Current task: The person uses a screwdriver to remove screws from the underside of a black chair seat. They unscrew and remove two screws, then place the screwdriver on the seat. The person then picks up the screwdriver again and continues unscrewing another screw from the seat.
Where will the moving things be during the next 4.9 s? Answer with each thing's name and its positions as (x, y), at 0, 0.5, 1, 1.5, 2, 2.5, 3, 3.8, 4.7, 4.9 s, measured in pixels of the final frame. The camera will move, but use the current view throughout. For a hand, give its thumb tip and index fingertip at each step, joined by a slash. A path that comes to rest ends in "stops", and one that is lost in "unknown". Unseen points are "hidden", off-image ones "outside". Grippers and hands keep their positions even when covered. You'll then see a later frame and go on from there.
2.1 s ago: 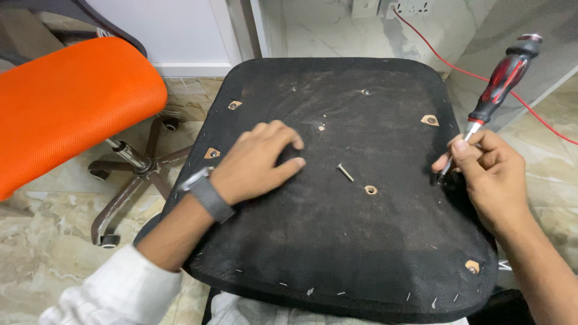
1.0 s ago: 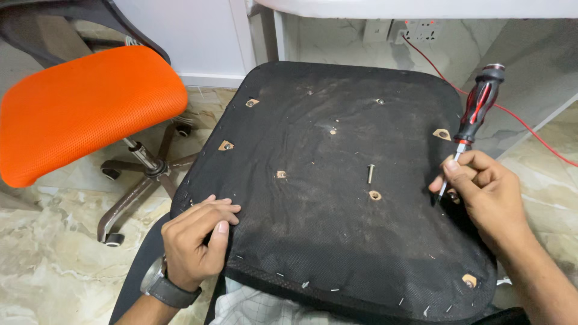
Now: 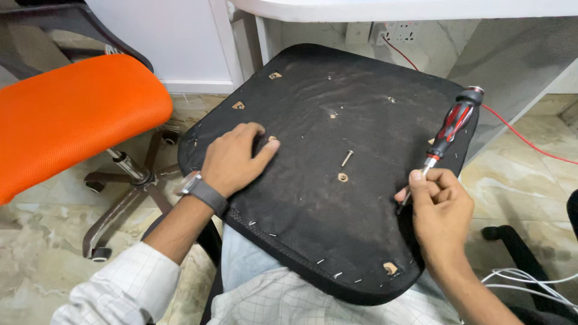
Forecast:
red and black screwdriver: (444, 140) (436, 158) (414, 158) (425, 156) (418, 165) (359, 176) (374, 111) (364, 116) (379, 120) (383, 122)
black chair seat: (327, 155) (307, 156) (306, 159) (306, 161) (303, 157) (293, 156) (308, 155) (327, 163) (337, 160) (339, 160)
silver screw: (347, 159) (325, 161) (304, 164) (282, 166) (272, 162) (255, 159) (242, 157) hidden hidden hidden
left hand: (276, 142)/(261, 132) (327, 165)/(326, 137) (298, 160)/(307, 156) (308, 280)/(309, 188) (320, 260)/(308, 192) (264, 200)/(275, 174) (251, 168)/(261, 161) (249, 158)/(254, 153) stops
right hand: (415, 174)/(411, 181) (390, 188)/(387, 193) (368, 195)/(367, 199) (382, 190)/(383, 193) (371, 198)/(371, 200) (315, 205)/(312, 212) (386, 140)/(386, 149) (382, 132)/(395, 129) (392, 140)/(407, 135) (396, 141)/(412, 137)

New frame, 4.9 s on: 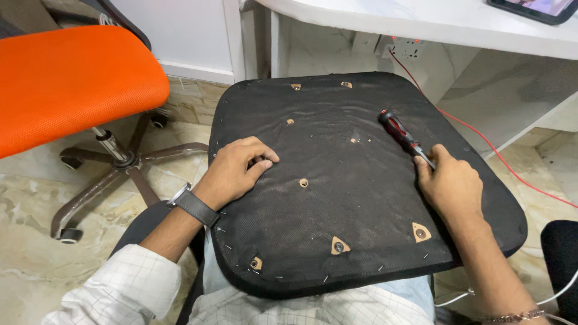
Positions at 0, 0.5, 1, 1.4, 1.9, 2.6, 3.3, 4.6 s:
red and black screwdriver: (405, 138) (449, 128) (457, 142) (456, 145) (381, 164) (389, 160) (383, 162) (296, 131)
black chair seat: (355, 172) (357, 171) (352, 169) (348, 162) (355, 168) (350, 170) (326, 164) (326, 164)
silver screw: (339, 246) (339, 246) (339, 246) (339, 246) (339, 246) (319, 239) (301, 233) hidden
left hand: (269, 164)/(273, 159) (268, 165)/(271, 158) (243, 148)/(245, 140) (235, 155)/(236, 140) (287, 205)/(281, 158) (302, 254)/(309, 194) (294, 254)/(297, 243) (294, 239)/(288, 228)
right hand: (416, 160)/(432, 157) (466, 148)/(476, 146) (467, 167)/(480, 171) (472, 173)/(485, 177) (409, 191)/(420, 190) (421, 190)/(431, 188) (414, 192)/(423, 189) (320, 159)/(333, 181)

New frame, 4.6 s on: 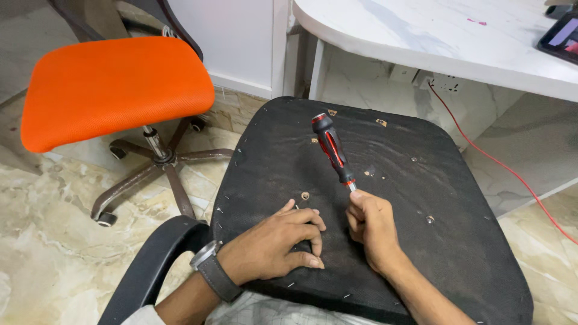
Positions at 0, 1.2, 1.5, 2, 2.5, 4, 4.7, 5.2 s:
red and black screwdriver: (339, 161) (326, 158) (366, 189) (371, 210) (357, 205) (339, 204) (333, 212) (333, 211)
left hand: (319, 269)/(315, 256) (322, 267)/(319, 252) (310, 276)/(311, 268) (324, 267)/(319, 256) (316, 269)/(313, 259) (313, 274)/(310, 258) (311, 274)/(311, 255) (312, 276)/(296, 261)
right hand: (357, 193)/(366, 218) (339, 183)/(350, 209) (366, 215)/(360, 240) (333, 248)/(330, 258) (324, 243)/(318, 255) (316, 248)/(307, 238) (309, 253)/(309, 248) (312, 252)/(306, 254)

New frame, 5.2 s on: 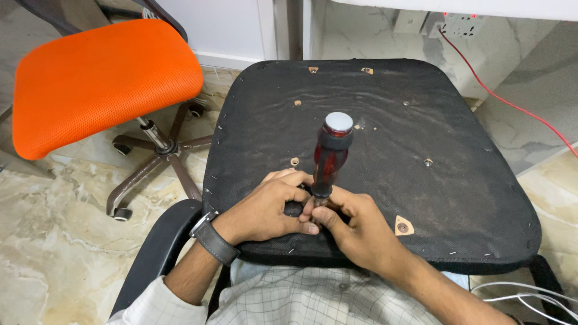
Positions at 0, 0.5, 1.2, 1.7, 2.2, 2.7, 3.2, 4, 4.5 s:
red and black screwdriver: (328, 167) (334, 159) (347, 167) (341, 173) (345, 178) (335, 173) (336, 166) (342, 160) (344, 166)
left hand: (316, 235)/(299, 223) (316, 233)/(313, 221) (315, 233)/(304, 223) (314, 234)/(303, 221) (309, 234)/(309, 225) (313, 235)/(306, 222) (317, 234)/(308, 218) (319, 234)/(307, 221) (318, 234)/(316, 219)
right hand: (312, 211)/(306, 214) (318, 204)/(305, 207) (318, 207)/(308, 206) (318, 213)/(308, 210) (314, 215)/(316, 211) (314, 216)/(308, 214) (317, 213)/(313, 202) (318, 207)/(311, 203) (313, 215)/(318, 209)

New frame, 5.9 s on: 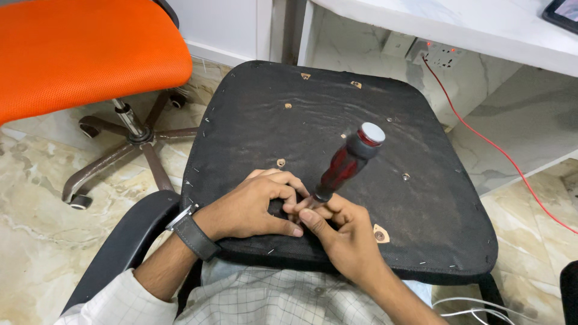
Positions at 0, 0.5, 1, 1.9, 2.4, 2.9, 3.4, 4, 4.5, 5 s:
red and black screwdriver: (340, 172) (348, 175) (342, 175) (338, 169) (337, 175) (314, 164) (319, 171) (333, 168) (342, 169) (331, 169)
left hand: (297, 234)/(277, 220) (300, 234)/(287, 223) (299, 235)/(292, 224) (298, 237)/(292, 217) (302, 237)/(286, 221) (297, 231)/(288, 211) (299, 233)/(284, 215) stops
right hand: (304, 212)/(296, 207) (307, 210)/(303, 207) (304, 213)/(305, 211) (309, 212)/(299, 200) (308, 214)/(297, 211) (299, 207)/(285, 202) (300, 209)/(290, 202) (305, 204)/(295, 198) (309, 204)/(300, 199) (304, 208)/(295, 200)

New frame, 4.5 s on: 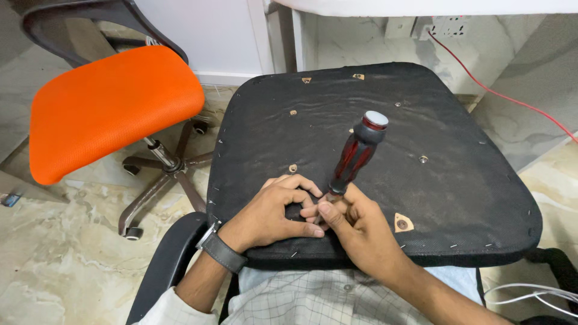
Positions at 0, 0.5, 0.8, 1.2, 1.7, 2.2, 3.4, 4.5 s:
red and black screwdriver: (350, 163) (340, 165) (335, 171) (337, 170) (336, 157) (342, 163) (342, 171) (343, 155)
right hand: (323, 204)/(315, 200) (320, 208)/(311, 202) (317, 211)/(311, 200) (317, 212)/(308, 203) (318, 207)/(314, 199) (317, 211)/(313, 198) (316, 214)/(306, 206) (321, 203)/(319, 207)

